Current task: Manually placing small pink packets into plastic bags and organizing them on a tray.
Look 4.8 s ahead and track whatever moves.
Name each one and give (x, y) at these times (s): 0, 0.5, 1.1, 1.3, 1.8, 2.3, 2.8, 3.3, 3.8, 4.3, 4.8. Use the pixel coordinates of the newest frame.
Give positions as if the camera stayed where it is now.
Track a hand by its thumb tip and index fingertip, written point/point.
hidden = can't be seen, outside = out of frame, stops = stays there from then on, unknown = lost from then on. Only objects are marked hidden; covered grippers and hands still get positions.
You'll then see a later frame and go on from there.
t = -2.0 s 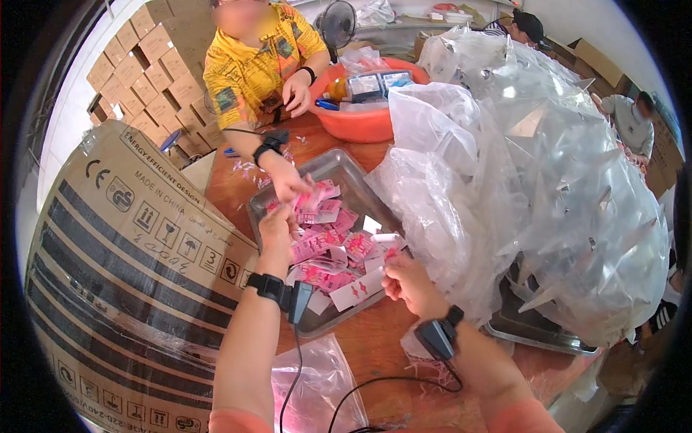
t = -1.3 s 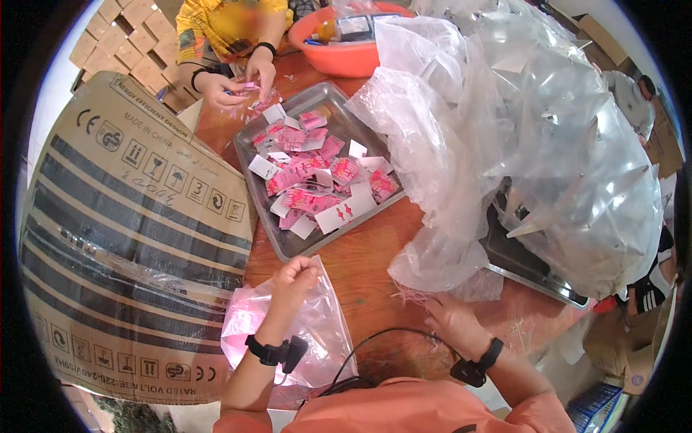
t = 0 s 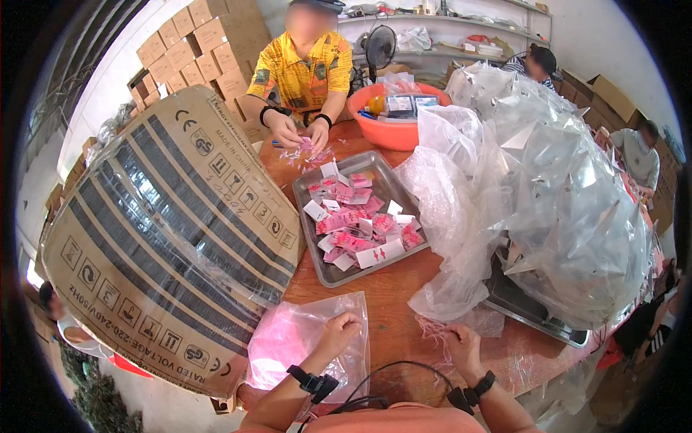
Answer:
pink and white folding header card: (381, 253) (381, 253) (381, 253) (381, 253) (381, 253) (381, 253) (381, 253) (381, 253) (369, 252) (407, 333) (374, 338)
thin pink string loop: hidden (443, 340) (419, 336) (423, 336) (414, 340) (446, 376) (434, 363) (430, 366) (435, 363) (411, 345) (419, 372)
left hand: (359, 326)/(359, 324) (356, 331)/(358, 330) (402, 327)/(403, 324) (416, 335)/(414, 337) (410, 340)/(407, 339) (367, 331)/(367, 333) (386, 347)/(387, 347) (349, 261)/(342, 261) (347, 266)/(346, 271) (379, 353)/(382, 349) (373, 338)/(373, 328)
right hand: (449, 335)/(447, 330) (442, 331)/(440, 332) (433, 333)/(434, 330) (431, 334)/(431, 331) (423, 340)/(421, 341) (458, 366)/(457, 371) (444, 356)/(441, 363) (437, 365)/(436, 369) (447, 365)/(445, 368) (408, 348)/(406, 348) (428, 371)/(427, 372)

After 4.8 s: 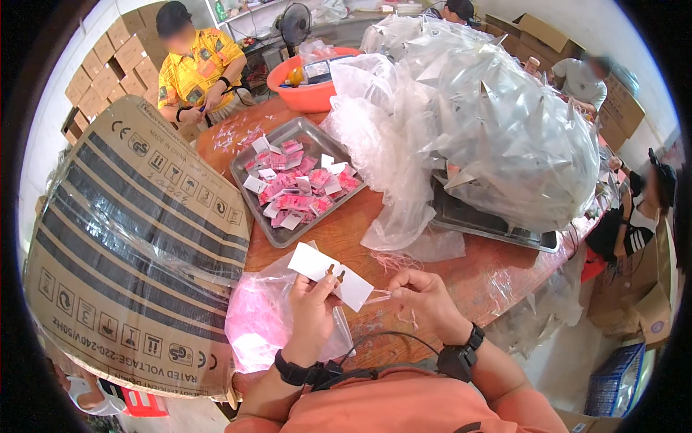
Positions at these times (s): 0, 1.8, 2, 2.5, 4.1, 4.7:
pink and white folding header card: (331, 276) (363, 283) (362, 281) (354, 279) (364, 302) (342, 255)
thin pink string loop: (384, 297) (395, 301) (395, 302) (376, 287) hidden (353, 265)
left hand: (330, 275)/(327, 266) (365, 286)/(360, 278) (363, 288)/(362, 278) (360, 285)/(363, 281) (356, 285)/(357, 291) (322, 238)/(328, 246)
right hand: (392, 293)/(392, 295) (387, 290)/(380, 280) (383, 283)/(379, 278) (373, 286)/(373, 279) (369, 284)/(368, 274) (352, 248)/(356, 241)

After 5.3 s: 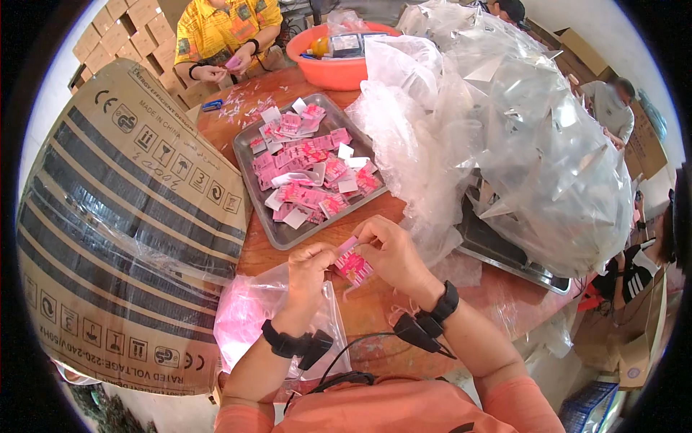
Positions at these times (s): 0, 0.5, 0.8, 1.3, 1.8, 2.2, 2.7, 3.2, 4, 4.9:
pink and white folding header card: (351, 263) (351, 252) (351, 245) (336, 220) (317, 179) (251, 125) (247, 120) (246, 133) (232, 130) (225, 133)
thin pink string loop: (351, 288) (352, 280) (343, 268) (347, 237) (319, 190) hidden hidden hidden hidden (217, 136)
left hand: (333, 253)/(339, 253) (336, 246)/(340, 252) (336, 235)/(335, 244) (320, 219)/(322, 225) (301, 185)/(305, 190) (241, 133)/(242, 136) (238, 129)/(237, 132) (237, 143)/(236, 147) (223, 135)/(224, 138) (270, 161)/(270, 151)
right hand: (363, 244)/(368, 242) (354, 234)/(358, 231) (345, 229)/(347, 221) (340, 215)/(341, 222) (324, 185)/(326, 189) (344, 255)/(345, 262) (355, 299)/(352, 303) (356, 302)/(353, 305) (360, 306)/(357, 308) (360, 319)/(357, 319)

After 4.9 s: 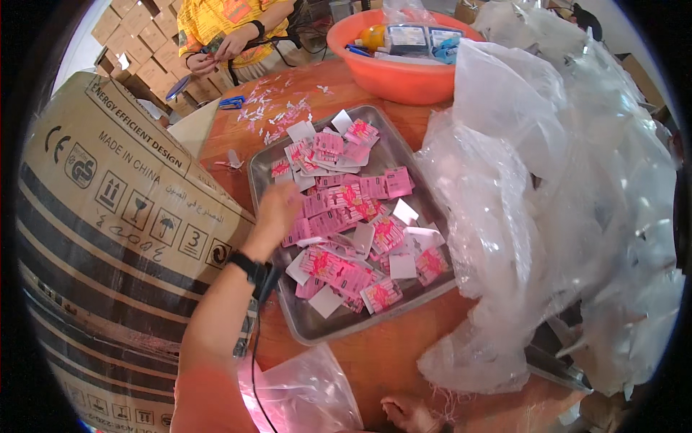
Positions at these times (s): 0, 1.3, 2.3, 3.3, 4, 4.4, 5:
pink and white folding header card: hidden (332, 235) outside outside (361, 432) outside outside
thin pink string loop: hidden (435, 415) (467, 417) outside outside outside outside
left hand: (296, 203)/(296, 188) (311, 251)/(298, 254) outside outside/(374, 425) outside outside outside
right hand: (386, 410)/(383, 408) (452, 422)/(456, 417) (479, 413)/(480, 411) outside outside outside outside

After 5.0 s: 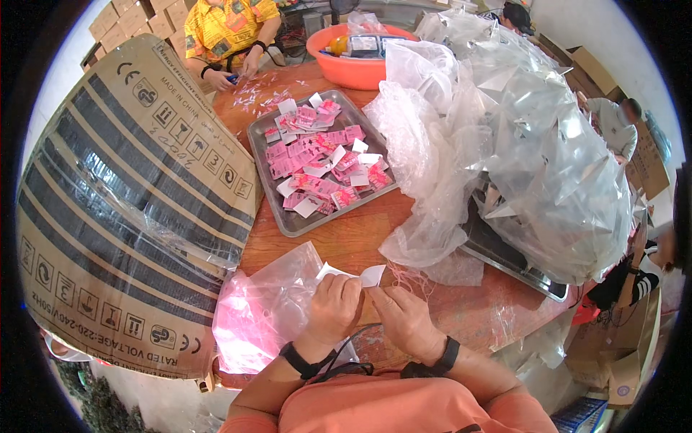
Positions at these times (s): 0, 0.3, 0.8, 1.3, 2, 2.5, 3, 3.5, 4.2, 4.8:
pink and white folding header card: (353, 277) (358, 280) (349, 277) (358, 281) (366, 284) (355, 280) (362, 277) (361, 282) stops
thin pink string loop: (368, 290) hidden hidden hidden (379, 286) (403, 309) (402, 309) (400, 308) hidden hidden
left hand: (358, 290)/(357, 286) (359, 292)/(358, 284) (354, 294)/(355, 283) (360, 295)/(361, 289) (357, 280)/(360, 280) (358, 312)/(359, 305) (356, 291)/(346, 283) (361, 291)/(351, 286) (357, 285)/(344, 273) (351, 277)/(348, 282)
right hand: (381, 313)/(373, 289) (382, 312)/(369, 291) (381, 312)/(375, 296) (382, 323)/(366, 302) (377, 280)/(378, 275) (395, 278)/(388, 271) (372, 267)/(372, 264) (370, 262)/(368, 266) (370, 273)/(368, 271) (363, 276)/(364, 273)

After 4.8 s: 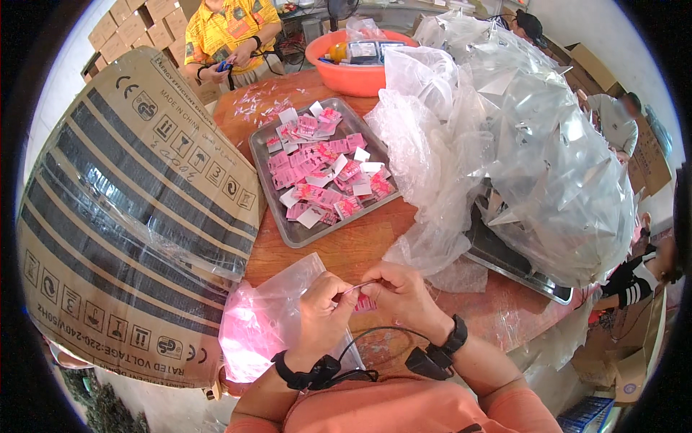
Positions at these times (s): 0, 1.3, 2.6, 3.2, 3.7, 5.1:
pink and white folding header card: (363, 297) (231, 134) hidden hidden hidden hidden
pink and white folding header card: hidden (310, 218) (310, 218) (310, 218) (310, 218) (302, 236)
clear plastic bag with pink contents: (277, 320) (277, 320) (277, 320) (281, 358) (276, 295) (282, 298)
left hand: (356, 288)/(352, 293) (248, 134)/(242, 131) (280, 209)/(290, 202) (309, 387)/(302, 364) (296, 302)/(291, 280) (297, 237)/(295, 233)
right hand: (367, 288)/(368, 285) (406, 296)/(404, 295) (409, 308)/(407, 303) (423, 291)/(418, 290) (401, 288)/(398, 291) (412, 286)/(410, 287)

